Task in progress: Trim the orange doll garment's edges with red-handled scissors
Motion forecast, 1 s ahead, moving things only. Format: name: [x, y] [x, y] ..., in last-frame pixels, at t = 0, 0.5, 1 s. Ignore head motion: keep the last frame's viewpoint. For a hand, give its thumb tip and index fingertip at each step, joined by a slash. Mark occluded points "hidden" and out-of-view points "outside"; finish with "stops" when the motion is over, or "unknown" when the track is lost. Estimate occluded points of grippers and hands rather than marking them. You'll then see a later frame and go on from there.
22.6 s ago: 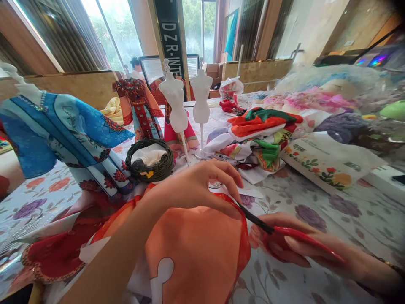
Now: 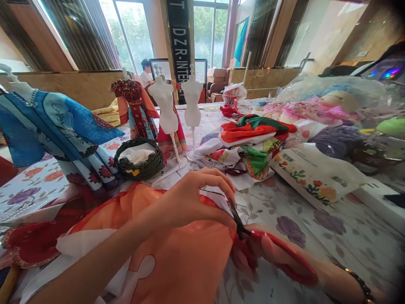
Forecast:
left hand: [240, 228]/[233, 210] [238, 220]/[228, 211] [234, 233]/[230, 218]

